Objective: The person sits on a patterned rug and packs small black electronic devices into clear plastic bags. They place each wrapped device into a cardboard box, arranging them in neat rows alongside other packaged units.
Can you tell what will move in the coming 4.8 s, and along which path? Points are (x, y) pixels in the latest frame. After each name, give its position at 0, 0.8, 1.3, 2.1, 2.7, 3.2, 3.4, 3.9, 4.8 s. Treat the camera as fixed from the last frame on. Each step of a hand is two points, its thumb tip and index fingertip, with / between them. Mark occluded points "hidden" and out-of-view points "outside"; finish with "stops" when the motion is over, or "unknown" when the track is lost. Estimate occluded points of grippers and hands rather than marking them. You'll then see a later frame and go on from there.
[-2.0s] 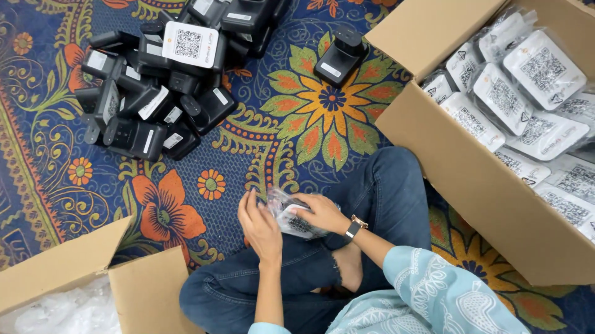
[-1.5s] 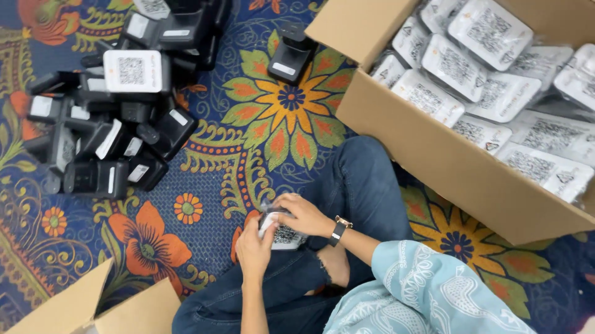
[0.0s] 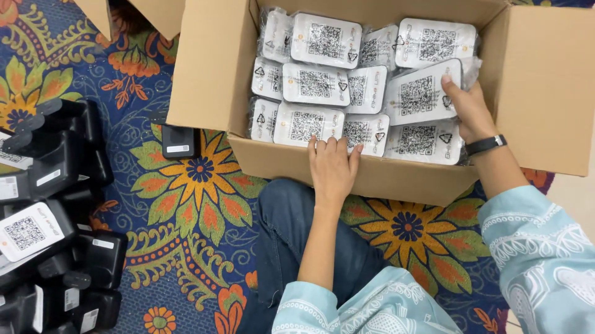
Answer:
bagged QR-code device: (426, 93) (443, 91) (421, 94) (420, 116) (405, 125) (402, 128) (409, 114) (417, 86) (427, 93)
left hand: (359, 145)/(345, 141) (362, 146)/(349, 147) (359, 147)/(347, 144) (353, 147)/(342, 144) (376, 124)/(374, 137) (405, 142)/(383, 116) (397, 123)/(383, 116) (384, 90)/(376, 110) (384, 110)/(384, 81)
right hand: (443, 79)/(448, 67) (505, 90)/(500, 96) (442, 76)/(456, 48) (386, 118)/(391, 103) (398, 116)/(408, 87) (405, 101)/(404, 110) (429, 83)/(441, 60) (413, 88)/(427, 59) (417, 86)/(424, 71)

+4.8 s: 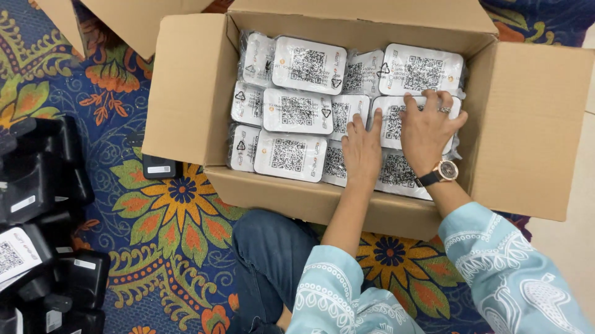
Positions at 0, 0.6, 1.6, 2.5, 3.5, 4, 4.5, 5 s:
bagged QR-code device: (411, 122) (410, 119) (411, 116) (430, 116) (422, 113) (421, 115) (419, 111) (388, 163)
left hand: (369, 136)/(369, 107) (363, 131)/(370, 102) (380, 124)/(379, 116) (403, 131)/(391, 100) (384, 130)/(388, 105) (384, 133)/(389, 111) (384, 134)/(382, 116) (279, 258)/(270, 247)
right hand: (402, 115)/(409, 101) (412, 128)/(398, 111) (412, 109)/(434, 90) (431, 145)/(469, 130) (419, 113)/(463, 78) (418, 147)/(405, 92) (411, 143)/(403, 89) (313, 214)/(311, 175)

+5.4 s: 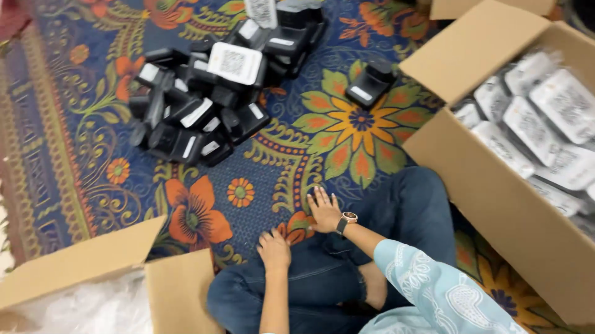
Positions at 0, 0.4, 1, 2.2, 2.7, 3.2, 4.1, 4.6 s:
black device with white labels: (245, 121) (245, 121) (244, 129) (279, 194) stops
left hand: (289, 232)/(276, 220) (302, 227)/(289, 220) (253, 143)/(235, 126) (137, 304)/(126, 305) (151, 279)/(125, 284) (135, 298)/(116, 297) (163, 282)/(162, 285) outside
right hand: (309, 227)/(308, 194) (307, 241)/(304, 193) (306, 245)/(308, 195) (253, 224)/(244, 208) (191, 317)/(158, 313) (192, 316)/(164, 311) (196, 315)/(167, 310) (189, 321)/(160, 317)

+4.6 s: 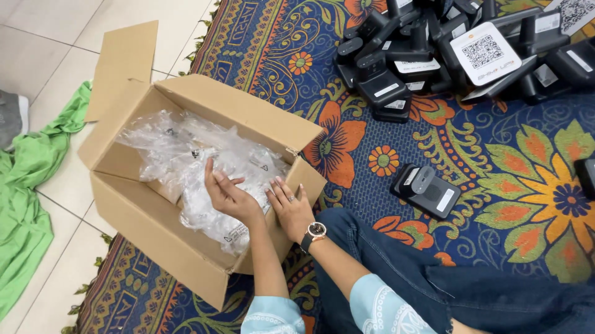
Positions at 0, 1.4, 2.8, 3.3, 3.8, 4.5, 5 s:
black device with white labels: (426, 190) (426, 190) (402, 197) (402, 200) (418, 189) (447, 208) (448, 225)
clear plastic bag: (253, 176) (518, 229) (504, 216) (541, 244) (519, 211) (489, 189) (503, 178)
left hand: (215, 174)/(219, 165) (442, 211)/(442, 209) (398, 213)/(373, 183) (402, 218)/(374, 188) (411, 194)/(395, 190) (427, 213)/(427, 203) (444, 228)/(437, 212)
right hand: (280, 212)/(268, 189) (572, 250)/(549, 236) (453, 224)/(463, 212) (520, 254)/(503, 245) (544, 217)/(543, 205) (503, 182)/(485, 185) (467, 203)/(462, 191)

